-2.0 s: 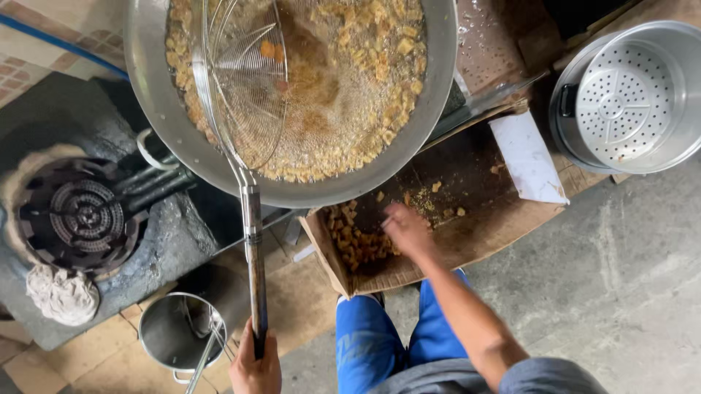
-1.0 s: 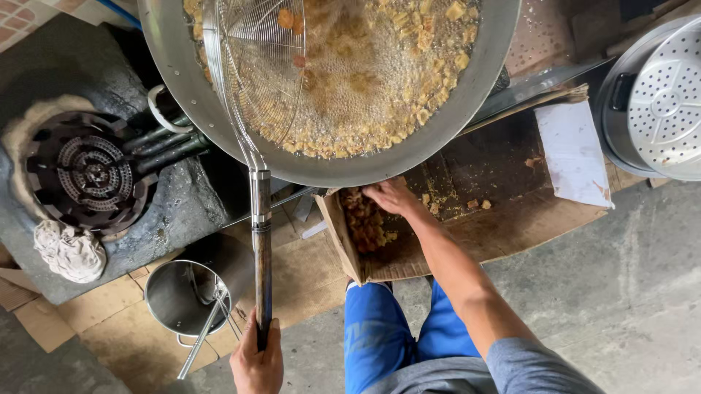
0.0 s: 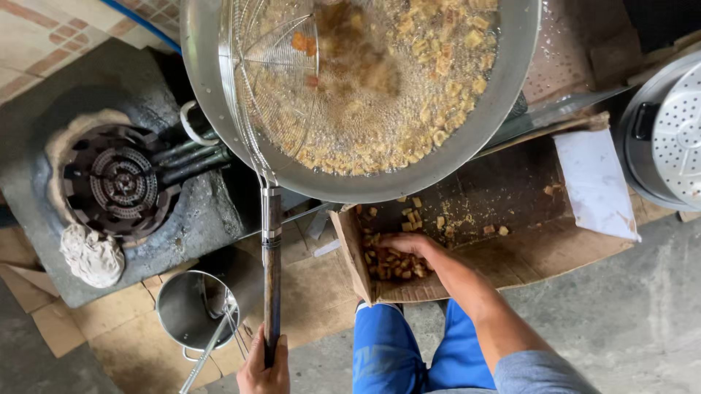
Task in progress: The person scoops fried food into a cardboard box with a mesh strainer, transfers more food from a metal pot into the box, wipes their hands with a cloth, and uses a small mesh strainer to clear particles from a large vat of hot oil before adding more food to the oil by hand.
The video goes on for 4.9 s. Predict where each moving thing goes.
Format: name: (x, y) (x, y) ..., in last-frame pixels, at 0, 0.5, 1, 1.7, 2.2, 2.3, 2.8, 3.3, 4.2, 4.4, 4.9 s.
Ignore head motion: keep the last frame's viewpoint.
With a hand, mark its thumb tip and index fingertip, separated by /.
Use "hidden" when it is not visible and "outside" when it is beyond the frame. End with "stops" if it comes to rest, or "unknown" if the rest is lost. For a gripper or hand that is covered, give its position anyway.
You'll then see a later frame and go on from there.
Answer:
large wire mesh strainer with long handle: (265, 112) (271, 122) (286, 119) (289, 99) (281, 85) (287, 82) (278, 100) (262, 98) (279, 97) (278, 102) (251, 104)
handful of fried food cubes: (392, 260) (382, 254) (381, 256) (307, 89) (322, 63) (322, 53) hidden hidden hidden hidden hidden
handful of fried food cubes: hidden hidden hidden (379, 238) (379, 238) (379, 238) (384, 244) (388, 266) (392, 258) (395, 245) (253, 72)
left hand: (280, 339)/(260, 323) (288, 346)/(268, 329) (293, 347)/(277, 327) (284, 350)/(267, 329) (276, 327)/(260, 304) (279, 327)/(262, 305) (273, 329)/(256, 308) (273, 333)/(256, 310) (282, 342)/(266, 319) (281, 353)/(268, 330) (268, 371)/(261, 343)
right hand: (371, 244)/(368, 241) (370, 236)/(368, 248) (378, 229)/(368, 247) (363, 104)/(338, 106) (424, 222)/(455, 213) (404, 226)/(437, 216) (372, 216)/(384, 189) (369, 270)/(367, 256) (397, 232)/(382, 240) (410, 212)/(388, 219) (347, 69)/(349, 69)

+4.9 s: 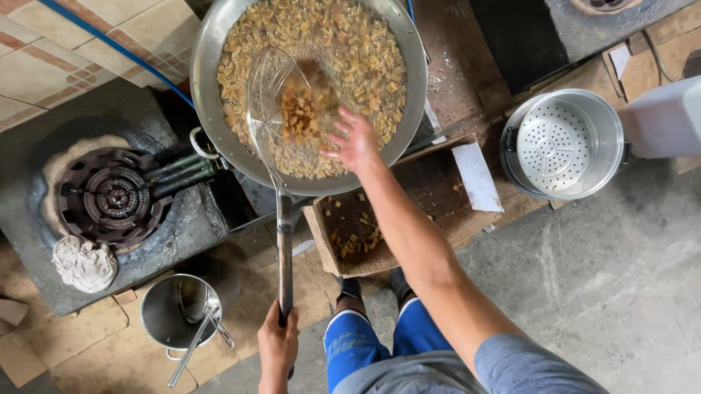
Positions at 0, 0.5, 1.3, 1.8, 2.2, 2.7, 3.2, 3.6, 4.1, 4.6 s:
large wire mesh strainer with long handle: (279, 131) (299, 120) (308, 125) (348, 166) (332, 235) (180, 368) (195, 341) (203, 307) (202, 312) (202, 312)
left hand: (294, 310)/(285, 296) (291, 305)/(277, 288) (351, 311)/(342, 304) (414, 332)/(409, 332) (390, 387)/(386, 381) outside (307, 338)/(307, 336) (304, 304)/(300, 303) (295, 330)/(290, 330) outside
right hand: (343, 110)/(341, 110) (419, 247)/(412, 245) (390, 268)/(383, 254) (396, 309)/(392, 290) (379, 364)/(376, 342) (306, 392)/(296, 377) (298, 336)/(291, 328) (302, 299)/(297, 291) (289, 301)/(286, 289) outside

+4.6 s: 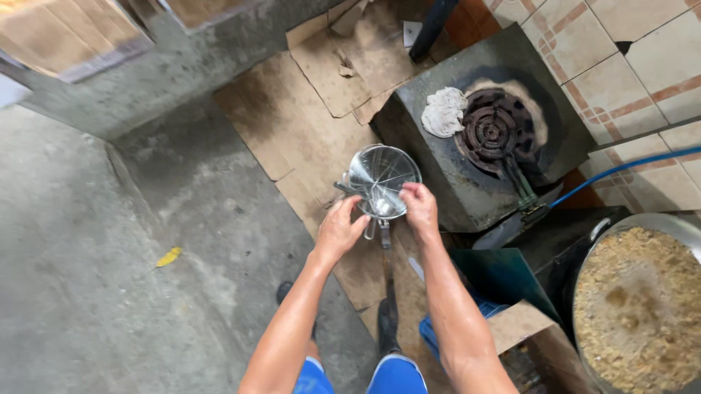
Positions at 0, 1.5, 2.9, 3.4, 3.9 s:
white cloth with small logo: hidden outside (334, 215) (357, 299) (368, 385)
left hand: (368, 216)/(357, 195) outside (327, 249)/(364, 236) (306, 371)/(340, 363) (382, 387)/(389, 374)
right hand: (401, 189)/(403, 184) outside (338, 255)/(358, 240) (333, 350)/(361, 325) outside/(395, 375)

